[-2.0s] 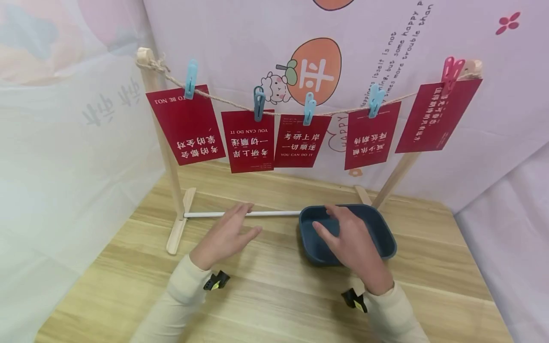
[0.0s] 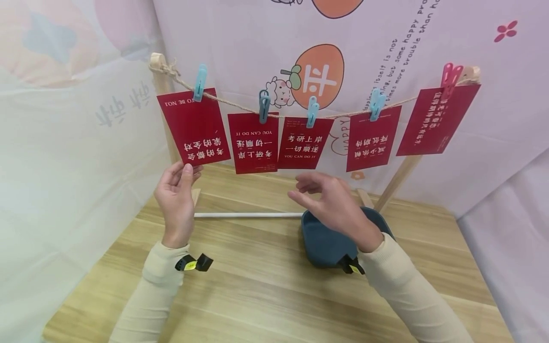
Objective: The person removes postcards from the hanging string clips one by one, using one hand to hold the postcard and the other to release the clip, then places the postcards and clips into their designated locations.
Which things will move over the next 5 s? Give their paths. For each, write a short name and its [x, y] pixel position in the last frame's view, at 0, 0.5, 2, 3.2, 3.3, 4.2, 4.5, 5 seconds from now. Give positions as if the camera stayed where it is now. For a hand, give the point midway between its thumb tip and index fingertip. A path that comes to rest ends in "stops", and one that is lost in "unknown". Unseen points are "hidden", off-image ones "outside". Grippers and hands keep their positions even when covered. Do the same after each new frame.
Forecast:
left hand: [195, 163] [191, 165] [187, 166] stops
right hand: [297, 190] [280, 177] [235, 126] [219, 90] [217, 88] [205, 84] [200, 84] [201, 78]

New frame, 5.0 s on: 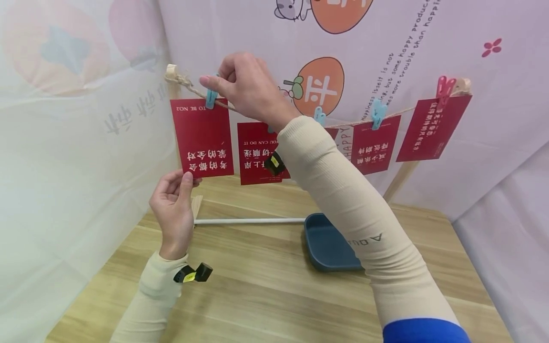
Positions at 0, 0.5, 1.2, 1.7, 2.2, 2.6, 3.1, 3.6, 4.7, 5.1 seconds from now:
red postcard reading TO BE NO.1: [202, 138] [204, 139] [205, 140] [206, 142] [208, 143] [211, 145] [211, 147] [213, 149] [218, 153] [220, 158]
light blue clothespin: [212, 94] [216, 91] [222, 87] [225, 83] [226, 87] [227, 93] [240, 100] [253, 110] [283, 139] [294, 150]
left hand: [195, 172] [194, 173] [195, 174] [196, 175] [197, 176] [200, 177] [200, 178] [202, 179] [209, 182] [210, 186]
right hand: [214, 88] [221, 83] [227, 77] [226, 79] [226, 81] [228, 87] [242, 94] [254, 105] [286, 135] [296, 147]

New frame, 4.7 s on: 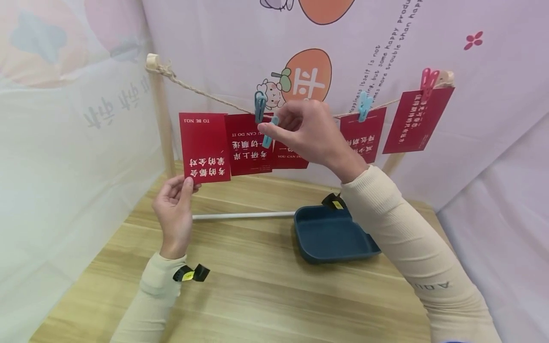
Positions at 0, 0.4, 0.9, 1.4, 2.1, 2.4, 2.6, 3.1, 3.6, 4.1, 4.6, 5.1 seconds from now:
red postcard reading TO BE NO.1: [205, 148] [207, 152] [209, 156] [209, 158] [212, 164] [212, 167] [214, 171] [215, 175] [216, 178] [216, 184] [216, 187] [216, 190]
light blue clothespin: [270, 132] [282, 143] [294, 157] [302, 168] [305, 184] [307, 189] [308, 191] [315, 196] [320, 204] [321, 211] [319, 215] [318, 220]
left hand: [196, 177] [197, 181] [201, 183] [202, 183] [205, 187] [204, 189] [207, 192] [208, 194] [210, 196] [210, 199] stops
right hand: [273, 128] [283, 140] [296, 154] [303, 166] [306, 183] [308, 186] [310, 191] [315, 196] [320, 205] [322, 212] [319, 216] [320, 222]

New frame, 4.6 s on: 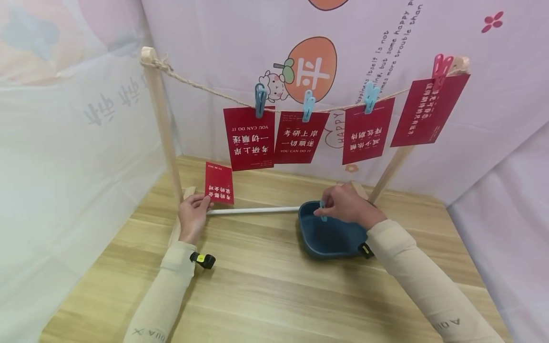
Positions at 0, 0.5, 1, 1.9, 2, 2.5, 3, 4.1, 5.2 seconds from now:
red postcard reading TO BE NO.1: [219, 183] [219, 186] [219, 188] [224, 188] [224, 188] [224, 190] [225, 190] stops
light blue clothespin: [323, 212] [322, 216] [323, 219] [321, 225] [321, 225] [319, 227] stops
left hand: [213, 196] [214, 196] [216, 196] [217, 205] [217, 205] [217, 203] [216, 202] [222, 199] [234, 190]
right hand: [324, 212] [324, 219] [325, 220] [324, 226] [324, 226] [322, 228] [322, 227] [323, 222] [322, 214]

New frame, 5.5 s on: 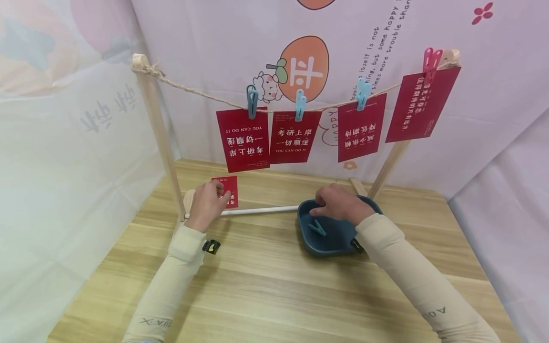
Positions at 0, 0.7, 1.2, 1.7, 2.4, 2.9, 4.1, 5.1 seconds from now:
left hand: [232, 190] [236, 187] [234, 184] [237, 177] [237, 169] stops
right hand: [319, 212] [316, 208] [314, 204] [311, 202] [311, 200] [307, 194] [293, 160] [271, 117]

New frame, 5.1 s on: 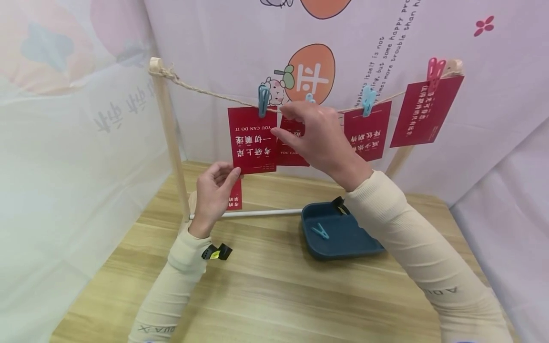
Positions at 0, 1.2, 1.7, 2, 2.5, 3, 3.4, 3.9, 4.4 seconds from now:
right hand: [280, 120] [262, 93] [260, 92] [261, 92] [261, 88] [265, 80] [267, 76] [265, 75] [263, 80]

